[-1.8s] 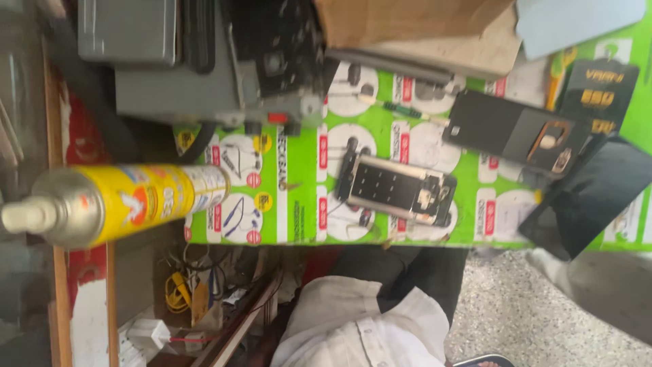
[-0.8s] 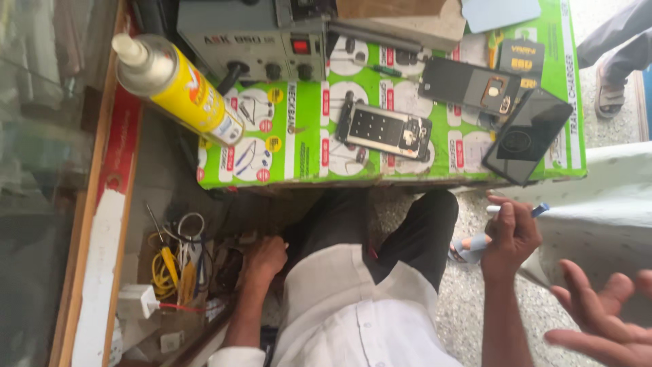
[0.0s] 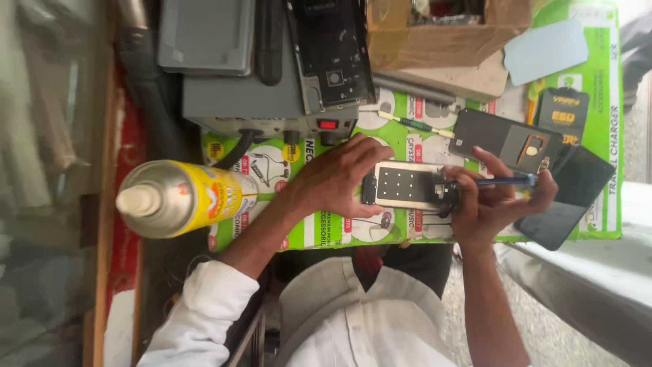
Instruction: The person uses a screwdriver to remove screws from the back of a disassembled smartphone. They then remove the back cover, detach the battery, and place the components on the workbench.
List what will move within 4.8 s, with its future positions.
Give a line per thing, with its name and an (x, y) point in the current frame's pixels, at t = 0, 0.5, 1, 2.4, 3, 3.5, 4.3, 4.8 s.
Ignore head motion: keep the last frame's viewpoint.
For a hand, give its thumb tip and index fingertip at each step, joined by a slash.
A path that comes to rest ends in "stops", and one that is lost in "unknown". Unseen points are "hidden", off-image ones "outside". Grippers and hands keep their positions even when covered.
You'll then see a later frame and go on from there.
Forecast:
opened smartphone with teal frame: (410, 187) (408, 178) (415, 185) (417, 186) (409, 173) (406, 173) (410, 177) (420, 178)
blue precision screwdriver: (491, 181) (443, 165) (412, 198) (394, 207) (400, 211) (404, 217) (388, 219) (386, 221)
left hand: (377, 213)/(390, 152) (378, 221)/(381, 153) (371, 224)/(382, 173) stops
right hand: (467, 174)/(529, 178) (426, 170)/(469, 160) (392, 203)/(432, 193) (388, 210)/(400, 201) (387, 209)/(412, 201) (387, 215)/(395, 208) (378, 236)/(388, 224) (377, 237)/(384, 227)

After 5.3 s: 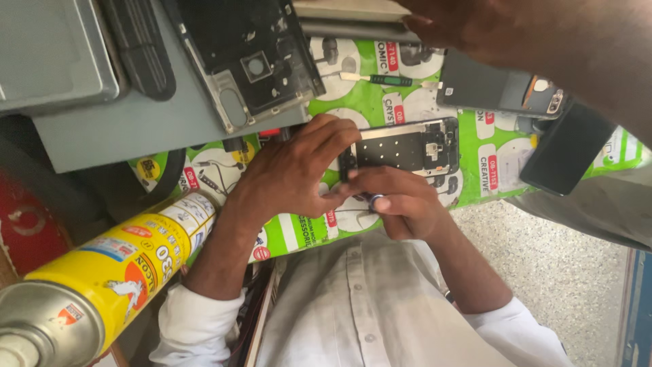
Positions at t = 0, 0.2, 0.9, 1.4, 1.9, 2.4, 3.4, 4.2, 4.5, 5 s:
blue precision screwdriver: (369, 198) (378, 193) (371, 194) (368, 197) (396, 180) (476, 135) (531, 123) (527, 124) (525, 121) (500, 132)
left hand: (343, 188)/(355, 137) (347, 189)/(355, 139) (342, 190)/(349, 160) (344, 191)/(355, 168) (344, 195)/(352, 171) (347, 182)/(358, 168) (345, 178)/(349, 177) (345, 180)/(342, 178) (340, 177)/(343, 170) (360, 173)/(358, 154)
right hand: (362, 196)/(373, 198) (360, 193)/(382, 189) (359, 193)/(378, 199) (348, 198)/(374, 199) (387, 182)/(428, 170) (466, 138)/(536, 132) (532, 121)/(594, 119) (527, 121)/(587, 113) (523, 119)/(581, 110) (491, 130)/(552, 137)

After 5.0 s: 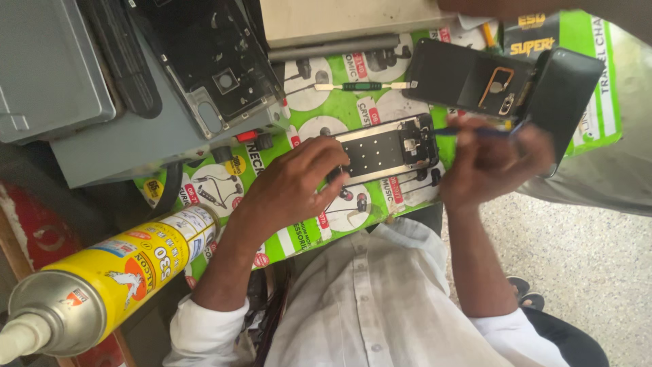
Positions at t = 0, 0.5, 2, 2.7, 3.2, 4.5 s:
opened smartphone with teal frame: (381, 151) (373, 155) (365, 161) (367, 161) (370, 157) (363, 161)
blue precision screwdriver: (471, 131) (462, 139) (346, 117) (342, 131) (329, 153) (333, 136)
left hand: (345, 184)/(340, 166) (341, 189)/(330, 148) (309, 163)/(316, 133) (336, 202)/(323, 141) (337, 201)/(322, 142) (330, 174)/(318, 143)
right hand: (463, 131)/(517, 131) (452, 130)/(503, 140) (352, 119)/(393, 99) (343, 136)/(374, 121) (333, 152)/(354, 147) (346, 141)/(369, 114)

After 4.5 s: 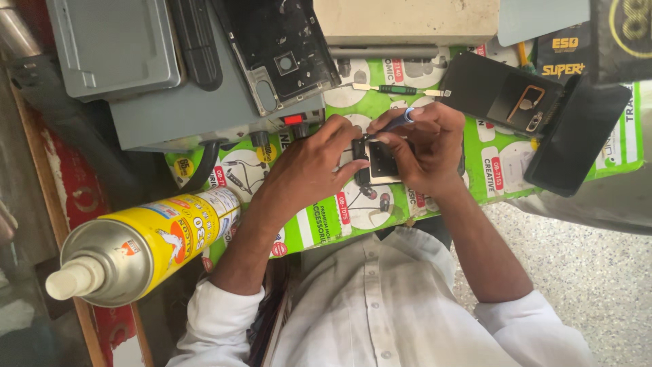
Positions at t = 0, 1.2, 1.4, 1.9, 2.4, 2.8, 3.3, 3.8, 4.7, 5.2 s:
opened smartphone with teal frame: (399, 159) (407, 154) (401, 162) (401, 147) (390, 139) (392, 135) (351, 178) (340, 194) (325, 181) (327, 182)
blue precision screwdriver: (393, 122) (406, 89) (390, 103) (400, 117) (400, 117) (400, 117) (400, 117) (395, 120) (418, 164) (418, 161)
left hand: (366, 168)/(358, 137) (380, 166)/(376, 126) (388, 193)/(386, 137) (380, 185)/(379, 129) (381, 187)/(370, 119) (384, 180)/(371, 116) (352, 183)/(376, 144) (344, 183)/(372, 114) (334, 176)/(369, 135) (352, 173)/(375, 134)
right hand: (385, 138)/(417, 112) (425, 98)/(420, 82) (394, 114)/(381, 101) (456, 125)/(469, 98) (463, 140)/(461, 103) (440, 145)/(451, 100) (426, 110)/(428, 84) (391, 115)/(392, 100) (397, 157)/(406, 149) (396, 155)/(403, 145)

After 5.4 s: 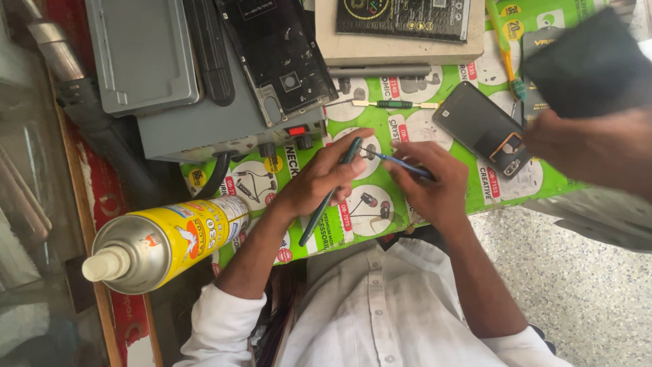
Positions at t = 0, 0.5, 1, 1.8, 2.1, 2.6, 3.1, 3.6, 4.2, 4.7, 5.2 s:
opened smartphone with teal frame: (330, 193) (349, 162) (344, 165) (351, 164) (373, 166) (374, 175) (361, 172) (362, 164) (384, 152) (391, 172) (412, 147)
blue precision screwdriver: (402, 164) (416, 130) (420, 125) (431, 122) (455, 109) (469, 106) (469, 104) (453, 110) (472, 120) stops
left hand: (359, 164)/(372, 138) (370, 121)/(378, 104) (364, 121)/(379, 111) (375, 125)/(382, 114) (412, 159)/(392, 106) (406, 173)/(382, 109) (355, 123)/(416, 115) (358, 107)/(402, 101) (398, 130)/(361, 107) (397, 133)/(358, 101) (411, 155)/(378, 80)
right hand: (392, 164)/(394, 154) (410, 130)/(403, 121) (406, 139)/(407, 124) (414, 137)/(416, 123) (434, 116)/(444, 106) (440, 113)/(451, 104) (444, 111)/(453, 103) (424, 126)/(427, 108) (432, 197)/(419, 184) (427, 198)/(417, 186) (421, 181)/(414, 162)

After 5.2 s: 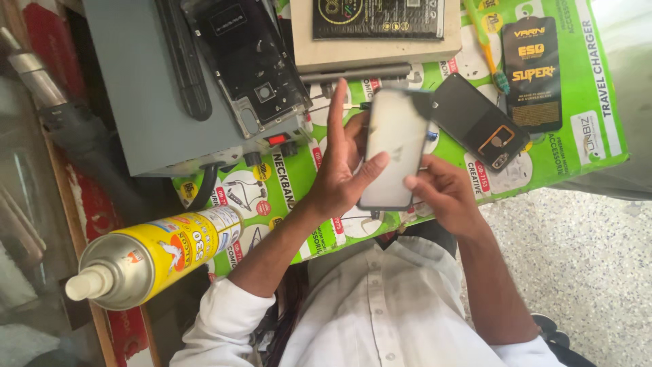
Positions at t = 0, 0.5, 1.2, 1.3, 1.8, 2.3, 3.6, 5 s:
opened smartphone with teal frame: (393, 149) (412, 140) (361, 149) (372, 164) (371, 160) (369, 156) (352, 138) (356, 139)
black ESD Super+ screen protector card: (532, 74) (532, 74) (532, 74) (532, 74) (532, 74) (532, 74) (532, 74) (514, 195)
left hand: (386, 159)/(348, 86) (370, 142)/(364, 130) (383, 131)/(339, 96) (384, 129)/(363, 115) (377, 169)/(371, 151) (402, 134)/(376, 104) (389, 140)/(331, 77) (384, 134)/(345, 111)
right hand: (409, 182)/(402, 163) (439, 149)/(459, 137) (410, 169)/(393, 169) (408, 166)/(394, 170) (425, 167)/(419, 157) (402, 180)/(392, 169) (394, 185)/(390, 178) (423, 178)/(435, 155)

